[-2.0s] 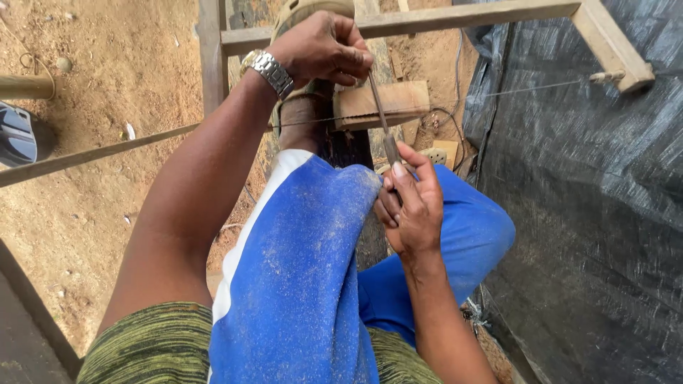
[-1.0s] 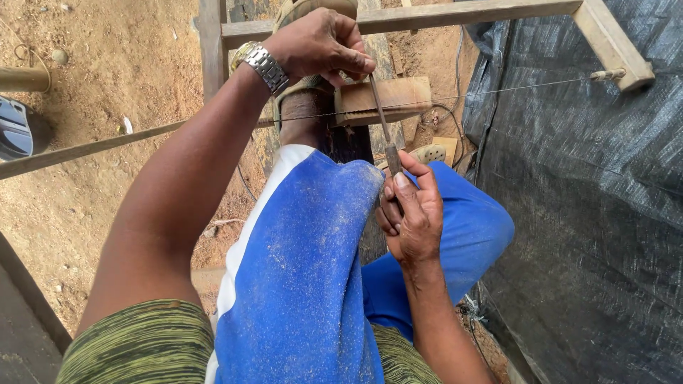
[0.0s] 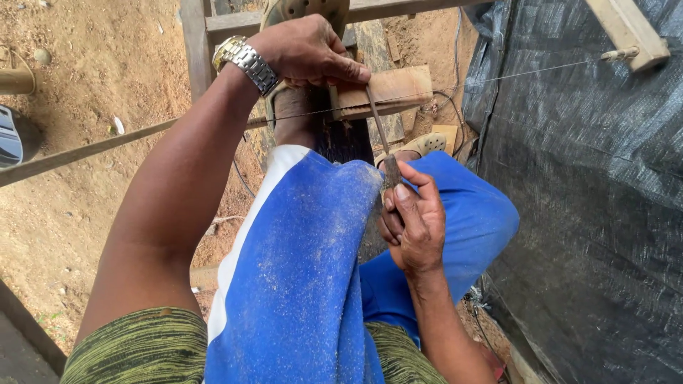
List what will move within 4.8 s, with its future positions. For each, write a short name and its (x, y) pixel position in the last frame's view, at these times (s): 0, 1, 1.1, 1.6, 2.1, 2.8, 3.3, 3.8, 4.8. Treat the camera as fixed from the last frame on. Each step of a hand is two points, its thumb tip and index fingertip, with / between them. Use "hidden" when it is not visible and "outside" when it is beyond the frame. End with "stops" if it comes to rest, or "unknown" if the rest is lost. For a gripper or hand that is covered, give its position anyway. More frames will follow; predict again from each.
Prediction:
metal file with wooden handle: (386, 149) (382, 134) (380, 123) (385, 152) (386, 127) (385, 123) (385, 135) (388, 152) (385, 132)
left hand: (364, 77)/(341, 78) (362, 63)/(328, 69) (359, 42)/(323, 58) (365, 78)/(339, 82) (364, 48)/(325, 63) (363, 43)/(327, 60) (362, 58)/(329, 67) (367, 78)/(336, 78) (366, 56)/(332, 64)
right hand: (403, 192)/(402, 167) (395, 174)/(393, 152) (393, 160)/(392, 138) (400, 194)/(398, 170) (403, 168)/(399, 144) (401, 164)/(397, 141) (401, 173)/(398, 152) (404, 194)/(403, 172) (401, 173)/(399, 151)

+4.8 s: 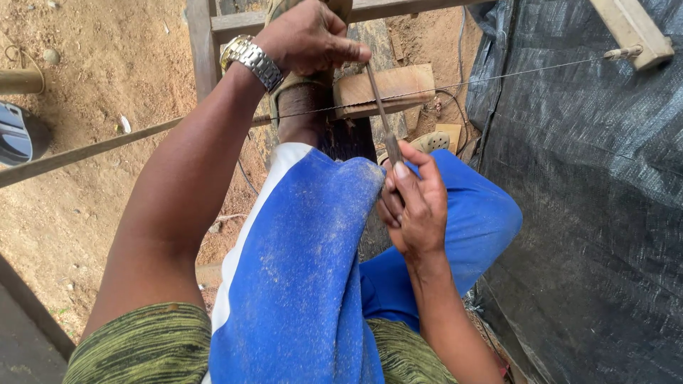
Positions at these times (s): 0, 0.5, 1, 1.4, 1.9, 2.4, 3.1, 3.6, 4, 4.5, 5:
metal file with wooden handle: (386, 129) (390, 150) (389, 125) (388, 141) (391, 146) (384, 116) (384, 119) (388, 133) (390, 139) (383, 114) (388, 138)
left hand: (368, 54)/(335, 62) (369, 76)/(334, 75) (367, 46)/(331, 59) (369, 66)/(339, 70) (370, 71)/(337, 74) (362, 38)/(325, 52) (364, 44)/(328, 56) (369, 60)/(333, 66) (370, 62)/(334, 68) (364, 37)/(325, 49) (369, 65)/(330, 65)
right hand: (401, 169)/(400, 148) (406, 191)/(405, 168) (404, 165)/(401, 142) (402, 180)/(400, 159) (407, 188)/(404, 165) (401, 153)/(398, 130) (400, 158)/(399, 135) (402, 173)/(400, 152) (407, 178)/(403, 156) (400, 154)/(398, 133) (402, 177)/(399, 154)

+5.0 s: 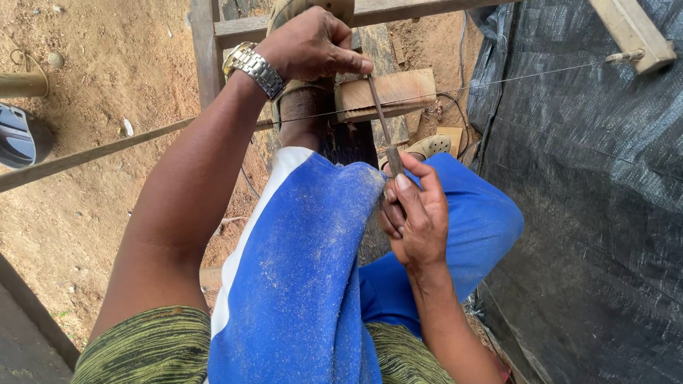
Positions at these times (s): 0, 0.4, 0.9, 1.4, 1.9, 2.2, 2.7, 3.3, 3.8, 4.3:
metal file with wooden handle: (388, 142) (390, 128) (390, 136) (391, 144) (389, 154) (388, 152) (388, 140) (383, 122) (387, 143) (387, 148)
left hand: (370, 70)/(332, 70) (369, 49)/(333, 57) (367, 59)/(327, 61) (369, 69)/(332, 69) (370, 84)/(339, 76) (370, 80)/(342, 73) (368, 66)/(329, 65) (365, 46)/(328, 55) (369, 71)/(333, 68) (368, 77)/(336, 71)
right hand: (403, 180)/(400, 157) (407, 168)/(403, 144) (406, 175)/(403, 153) (407, 183)/(403, 161) (404, 196)/(403, 173) (401, 193)/(400, 168) (404, 182)/(401, 159) (396, 161)/(396, 138) (399, 184)/(397, 162) (402, 189)/(400, 165)

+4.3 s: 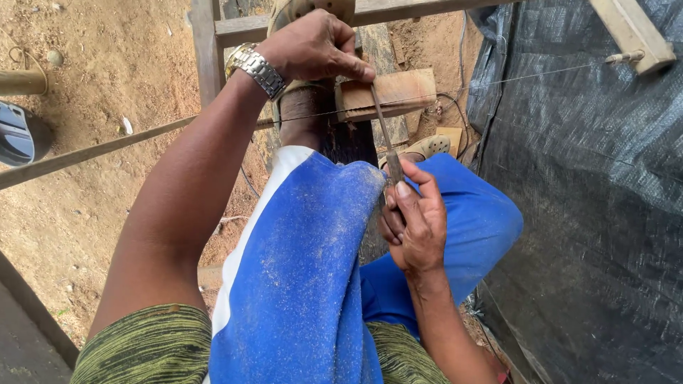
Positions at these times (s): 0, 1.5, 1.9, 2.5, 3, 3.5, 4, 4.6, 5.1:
metal file with wooden handle: (388, 147) (390, 155) (386, 122) (389, 132) (392, 155) (392, 134) (386, 125) (385, 159) (388, 138)
left hand: (370, 77)/(338, 71) (372, 86)/(341, 76) (368, 53)/(333, 54) (371, 61)/(338, 56) (373, 86)/(342, 76) (373, 60)/(337, 57) (370, 52)/(336, 51) (367, 88)/(335, 77) (368, 59)/(331, 57)
right hand: (403, 188)/(402, 164) (405, 196)/(404, 172) (401, 161)/(398, 138) (403, 171)/(401, 149) (407, 195)/(404, 172) (408, 175)/(405, 151) (401, 167)/(401, 144) (399, 201)/(399, 176) (401, 178)/(400, 153)

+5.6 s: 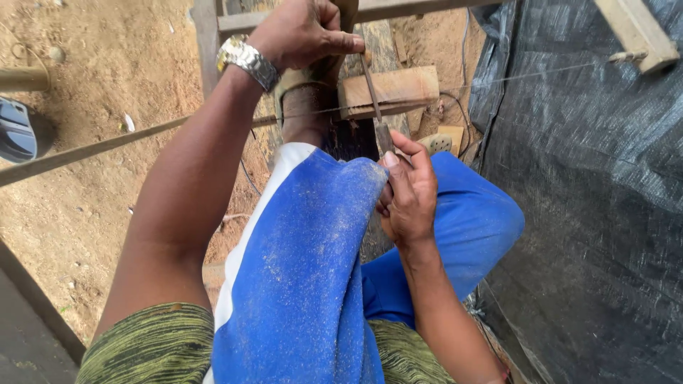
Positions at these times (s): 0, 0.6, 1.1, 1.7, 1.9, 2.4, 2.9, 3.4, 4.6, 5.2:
metal file with wooden handle: (380, 119) (385, 153) (389, 142) (387, 154) (382, 129) (388, 153) (380, 121) (386, 155) (386, 132) (383, 127)
left hand: (361, 46)/(326, 49) (367, 84)/(331, 78) (368, 66)/(326, 68) (366, 86)/(331, 75) (363, 57)/(326, 57) (366, 82)/(330, 75) (358, 48)/(315, 53) (365, 85)/(332, 76) (362, 59)/(320, 59) (361, 54)/(322, 54)
right hand: (392, 159)/(392, 137) (398, 194)/(398, 172) (402, 181)/(401, 158) (401, 196)/(401, 171) (396, 168)/(396, 145) (404, 194)/(402, 171) (395, 161)/(392, 138) (401, 197)/(400, 174) (403, 174)/(400, 151) (397, 167)/(397, 144)

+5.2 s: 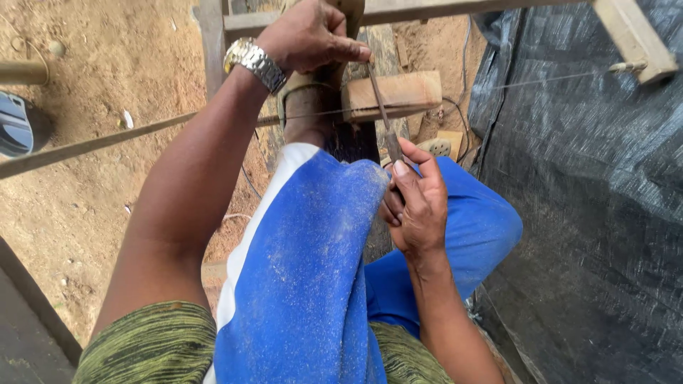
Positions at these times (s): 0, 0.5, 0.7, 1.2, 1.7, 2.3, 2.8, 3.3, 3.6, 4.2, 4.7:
metal file with wooden handle: (387, 127) (392, 159) (389, 137) (393, 157) (393, 131) (389, 140) (392, 155) (390, 123) (396, 146) (393, 120) (396, 145)
left hand: (368, 54)/(329, 53) (372, 88)/(339, 76) (369, 65)/(329, 59) (371, 87)/(336, 75) (371, 58)/(329, 57) (371, 67)/(328, 60) (371, 85)/(337, 75) (368, 47)/(334, 49) (373, 75)/(336, 70) (371, 48)/(334, 50) (374, 73)/(342, 71)
right hand: (401, 167)/(401, 145) (408, 200)/(407, 176) (402, 177)/(400, 154) (409, 197)/(407, 175) (410, 173)/(407, 151) (403, 177)/(400, 157) (409, 197)/(406, 174) (407, 163)/(402, 140) (412, 187)/(407, 164) (412, 160)/(408, 138) (410, 185)/(407, 162)

